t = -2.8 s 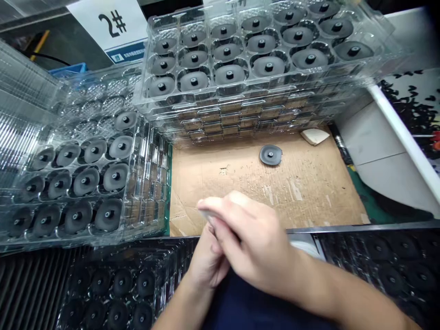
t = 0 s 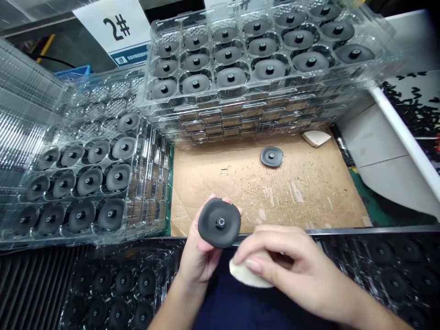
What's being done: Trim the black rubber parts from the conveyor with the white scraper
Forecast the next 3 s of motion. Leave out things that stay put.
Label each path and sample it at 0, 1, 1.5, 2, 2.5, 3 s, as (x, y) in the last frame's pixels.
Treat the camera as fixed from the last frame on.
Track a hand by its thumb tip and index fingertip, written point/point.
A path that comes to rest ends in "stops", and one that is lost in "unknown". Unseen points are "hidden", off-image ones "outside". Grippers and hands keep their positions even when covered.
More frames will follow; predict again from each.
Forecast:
black rubber oval part: (219, 223) (230, 226) (236, 231) (232, 242) stops
white triangular scraper: (250, 270) (229, 247) (251, 217) (250, 196) (255, 206) (239, 221)
left hand: (218, 244)/(214, 201) (236, 242)/(225, 206) (239, 245)/(228, 205) (224, 255)/(236, 211) (220, 251)/(238, 216) (220, 258)/(238, 217)
right hand: (245, 247)/(231, 249) (237, 258)/(215, 254) (262, 223)/(244, 220) (256, 201)/(239, 200) (258, 216)/(243, 211) (249, 222)/(232, 225)

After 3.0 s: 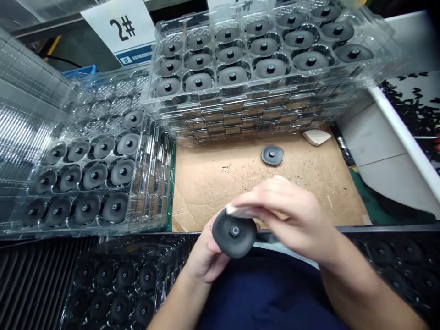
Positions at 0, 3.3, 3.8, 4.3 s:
black rubber oval part: (234, 232) (229, 229) (239, 235) (228, 225)
white triangular scraper: (240, 211) (252, 193) (248, 219) (258, 207)
left hand: (221, 245)/(239, 210) (222, 244)/(229, 204) (232, 247)/(238, 207) (231, 241)/(227, 201)
right hand: (249, 212)/(232, 214) (254, 194)/(242, 189) (270, 225)/(248, 213) (262, 208)/(246, 203)

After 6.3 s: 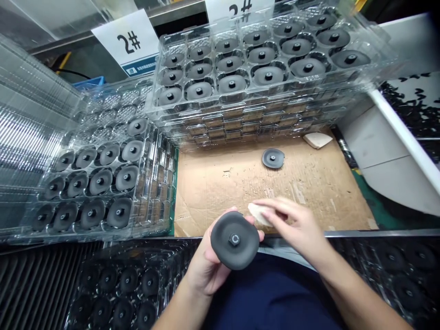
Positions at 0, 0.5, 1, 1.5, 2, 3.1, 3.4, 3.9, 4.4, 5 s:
black rubber oval part: (234, 240) (237, 253) (226, 226) (219, 217) (219, 263) (217, 197) (196, 205) (201, 222) (205, 231) (210, 245)
white triangular scraper: (260, 214) (258, 207) (256, 201) (211, 235) (213, 230) (194, 214) (182, 228) (219, 224) (228, 210) (233, 201)
left hand: (213, 257)/(235, 212) (228, 247)/(237, 214) (224, 237)/(224, 201) (217, 230)/(219, 203) (225, 279)/(230, 239) (214, 222)/(213, 187) (200, 230)/(192, 190) (201, 238)/(196, 201) unknown
right hand: (261, 215)/(250, 210) (244, 232)/(218, 241) (254, 202)/(244, 196) (222, 232)/(202, 229) (225, 230)/(198, 232) (219, 214)/(189, 201) (190, 215)/(168, 209) (222, 221)/(208, 220) (209, 216)/(189, 222) (252, 210)/(241, 210)

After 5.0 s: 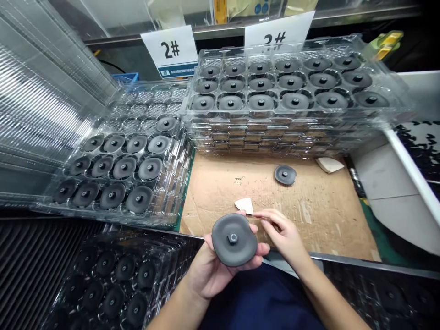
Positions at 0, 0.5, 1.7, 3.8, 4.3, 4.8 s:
black rubber oval part: (234, 240) (255, 241) (251, 272) hidden hidden (285, 271)
left hand: (215, 235)/(240, 216) (259, 260)/(234, 211) (250, 255)/(237, 269) unknown
right hand: (263, 219)/(252, 217) (278, 238)/(270, 231) (277, 239)/(270, 238) unknown

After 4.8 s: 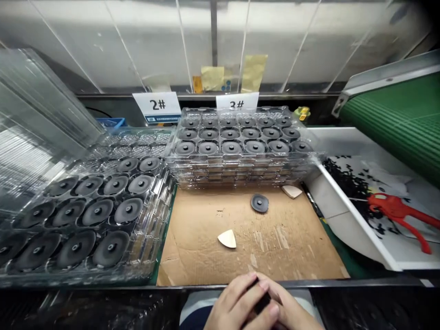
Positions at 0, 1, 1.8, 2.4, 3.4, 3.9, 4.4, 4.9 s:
black rubber oval part: (260, 297) (137, 168) stops
black rubber oval part: hidden (196, 235) (215, 271) (230, 280) hidden hidden (225, 288) hidden
white triangular scraper: (228, 238) (222, 260) (230, 285) (223, 250) (209, 261) (219, 281) (246, 251) (222, 298)
left hand: (259, 322)/(275, 307) (190, 250)/(197, 234) (209, 290)/(214, 249) (221, 294)/(230, 259) unknown
right hand: (273, 312)/(239, 283) (224, 256)/(219, 253) (231, 281)/(217, 277) (235, 253)/(220, 252) (223, 280)/(207, 270) (232, 283)/(214, 293) (248, 248)/(238, 243) (251, 302)/(225, 300)

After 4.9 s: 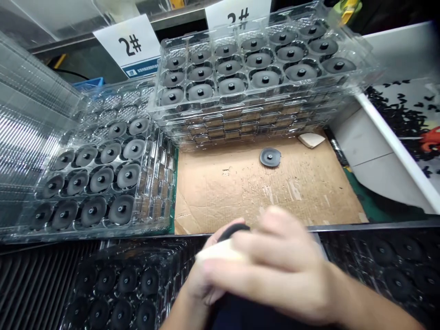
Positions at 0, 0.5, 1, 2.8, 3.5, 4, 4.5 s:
black rubber oval part: hidden hidden (222, 237) (230, 237) (229, 221) (230, 233) (235, 253)
white triangular scraper: (219, 253) (222, 222) (223, 201) (243, 183) (211, 226) (255, 234) (208, 240)
right hand: (252, 258)/(220, 256) (230, 230)/(215, 234) (234, 205)/(215, 206) (248, 192)/(232, 190) (238, 240)/(217, 231) (257, 235)/(238, 232) (238, 230)/(217, 239)

